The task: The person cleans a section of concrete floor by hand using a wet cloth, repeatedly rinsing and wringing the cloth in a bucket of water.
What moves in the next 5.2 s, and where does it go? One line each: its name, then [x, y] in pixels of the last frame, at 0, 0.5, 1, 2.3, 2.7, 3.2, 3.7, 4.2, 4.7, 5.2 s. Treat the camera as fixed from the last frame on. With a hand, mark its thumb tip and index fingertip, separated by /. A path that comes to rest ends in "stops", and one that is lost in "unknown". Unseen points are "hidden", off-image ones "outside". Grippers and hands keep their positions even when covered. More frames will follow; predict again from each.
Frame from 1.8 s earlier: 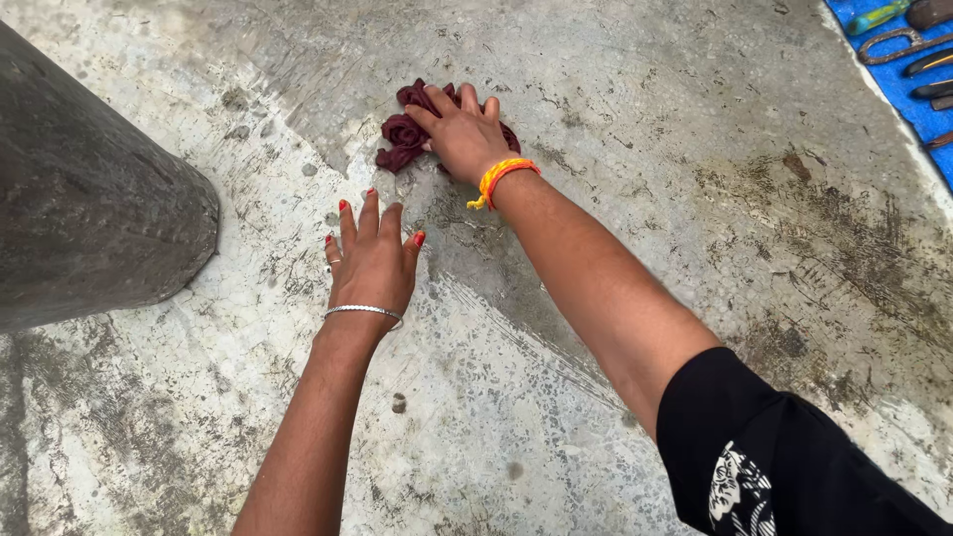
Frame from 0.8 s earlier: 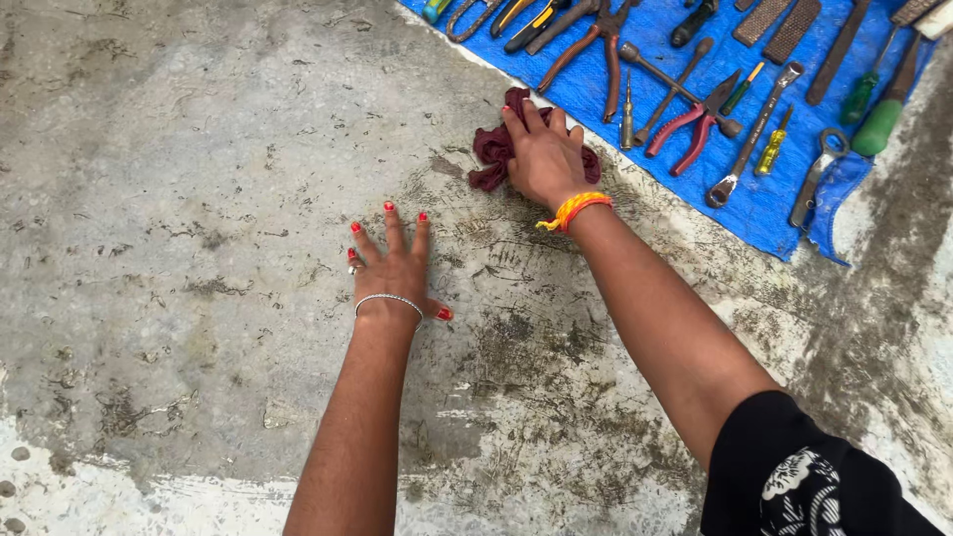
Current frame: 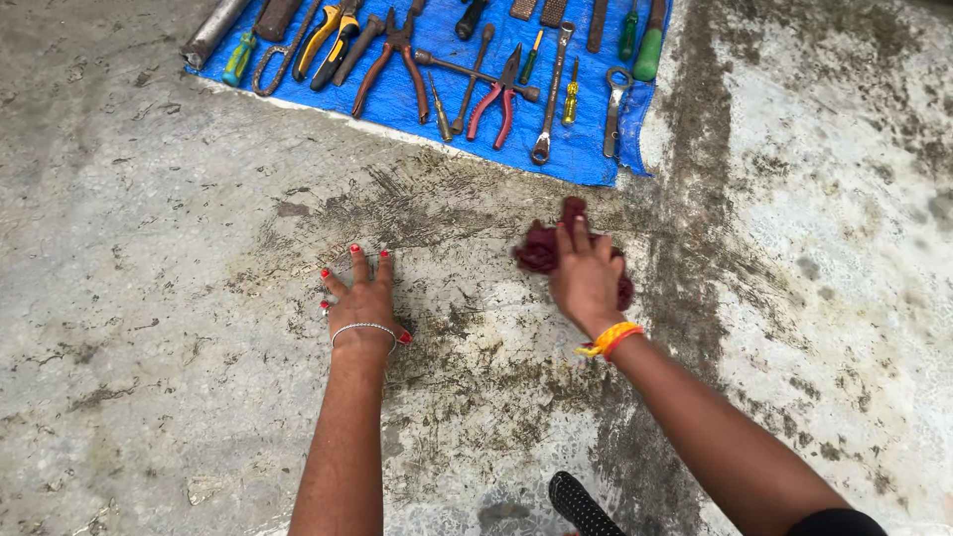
maroon cloth: [566, 253] [522, 267] [533, 231] [619, 234] [601, 329] [596, 307] [570, 247] [647, 376] [293, 452] [521, 283]
left hand: [401, 344]/[384, 254] [397, 349]/[376, 259] [406, 342]/[390, 267] [443, 380]/[396, 315] [496, 365]/[470, 297] [435, 383]/[393, 322] [428, 373]/[403, 328] [380, 384]/[398, 331] [362, 379]/[365, 331] [263, 429]/[261, 381]
right hand: [575, 285]/[567, 229] [538, 253]/[560, 198] [544, 264]/[520, 225] [640, 277]/[605, 245] [639, 364]/[599, 357] [634, 352]/[598, 324] [579, 286]/[562, 257] [688, 396]/[640, 423] [336, 456]/[295, 447] [564, 316]/[520, 303]

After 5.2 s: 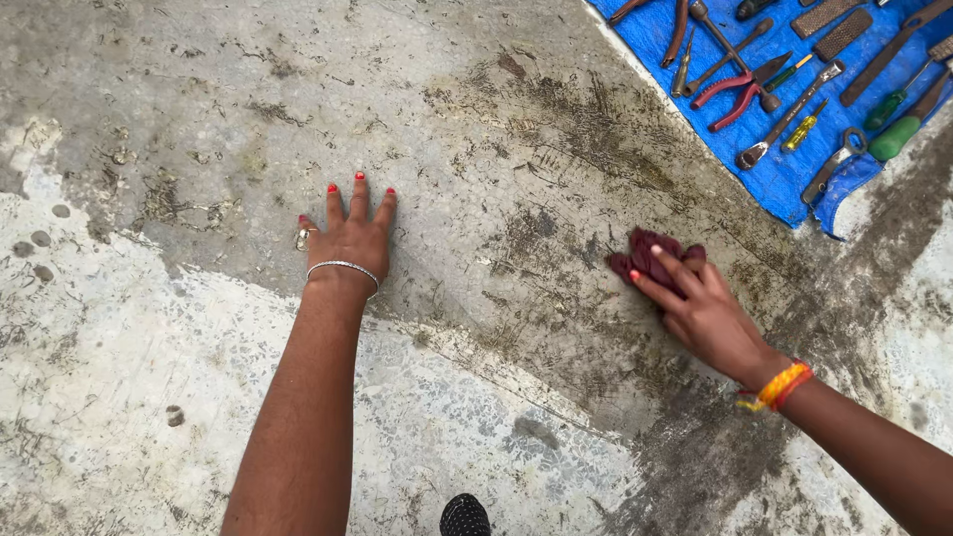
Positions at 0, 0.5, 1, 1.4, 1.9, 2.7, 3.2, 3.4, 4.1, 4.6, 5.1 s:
maroon cloth: [652, 261] [392, 169] [573, 390] [320, 311] [411, 368] [371, 283] [251, 278] [37, 179] [549, 406] [430, 293] [605, 143]
left hand: [370, 230]/[388, 190] [333, 232]/[351, 180] [232, 290]/[237, 241] [194, 312]/[203, 252] [102, 402]/[103, 339] [188, 306]/[138, 269] [122, 279]/[87, 239] [67, 290]/[17, 223] [243, 249]/[215, 210] [381, 226]/[366, 187] [405, 227]/[392, 166]
right hand: [669, 315]/[639, 277] [406, 204]/[368, 178] [604, 405]/[549, 428] [356, 325]/[314, 343] [447, 396]/[411, 419] [394, 340]/[362, 302] [282, 296]/[224, 299] [62, 204]/[8, 188] [589, 412]/[532, 422] [452, 309]/[409, 289] [624, 186]/[611, 142]

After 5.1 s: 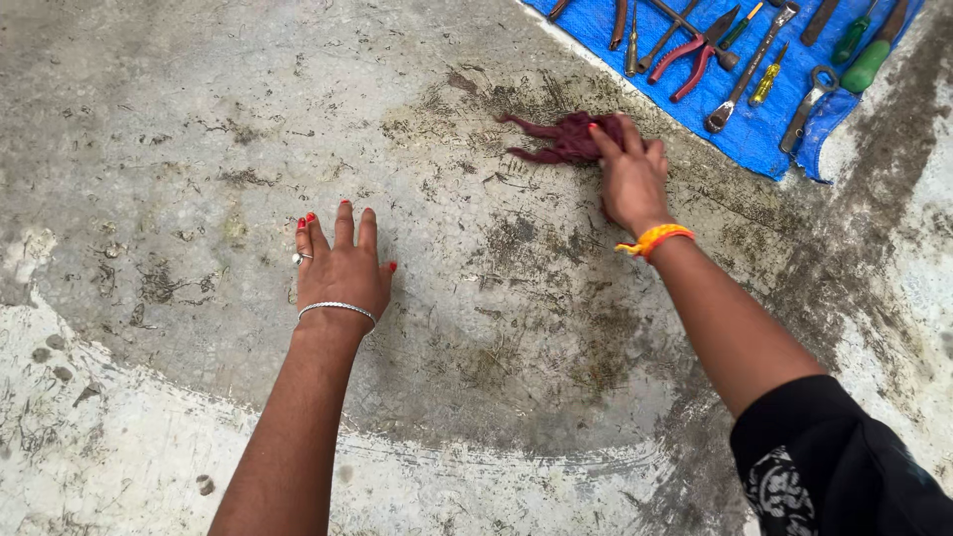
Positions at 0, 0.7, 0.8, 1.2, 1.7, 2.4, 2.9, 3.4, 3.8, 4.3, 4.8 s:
maroon cloth: [581, 140] [453, 46] [467, 25] [611, 98] [786, 231] [489, 292] [759, 245] [510, 234] [559, 244] [517, 238] [732, 202]
left hand: [387, 268]/[362, 208] [448, 255]/[419, 162] [448, 252]/[419, 159] [449, 252]/[422, 162] [437, 260]/[415, 168] [362, 263]/[364, 211] [458, 257]/[458, 215] [430, 241]/[428, 190] [452, 294]/[428, 193] [455, 306]/[419, 186] [454, 303]/[431, 186]
right hand: [609, 180]/[587, 138] [462, 65]/[451, 20] [492, 49]/[477, 2] [623, 113]/[626, 80] [760, 240]/[785, 208] [521, 320]/[479, 304] [736, 289]/[751, 255] [536, 223]/[531, 199] [538, 298]/[530, 251] [514, 291]/[488, 263] [713, 221]/[724, 189]

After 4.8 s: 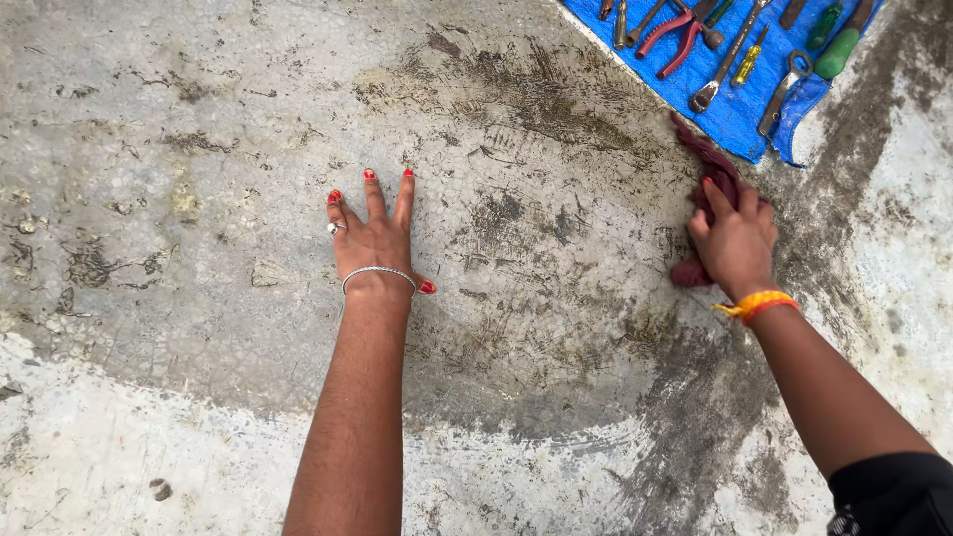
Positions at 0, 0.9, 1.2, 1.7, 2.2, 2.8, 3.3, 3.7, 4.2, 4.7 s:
maroon cloth: [712, 197] [563, 277] [765, 195] [663, 312] [499, 167] [582, 133] [665, 219] [437, 162] [486, 239] [692, 284]
left hand: [429, 299]/[404, 170] [437, 315]/[437, 236] [513, 300]/[530, 226] [476, 304]/[487, 232] [384, 251]/[397, 183] [383, 265]/[388, 193] [421, 278]/[382, 201] [416, 276]/[376, 201] [410, 280]/[373, 203] [389, 287]/[361, 211]
right hand: [693, 216]/[705, 183] [582, 306]/[552, 274] [754, 224]/[760, 184] [675, 339]/[663, 303] [465, 206]/[462, 156] [599, 174]/[575, 136] [652, 224]/[659, 180] [439, 207]/[410, 156] [514, 276]/[483, 247] [693, 310]/[687, 277]

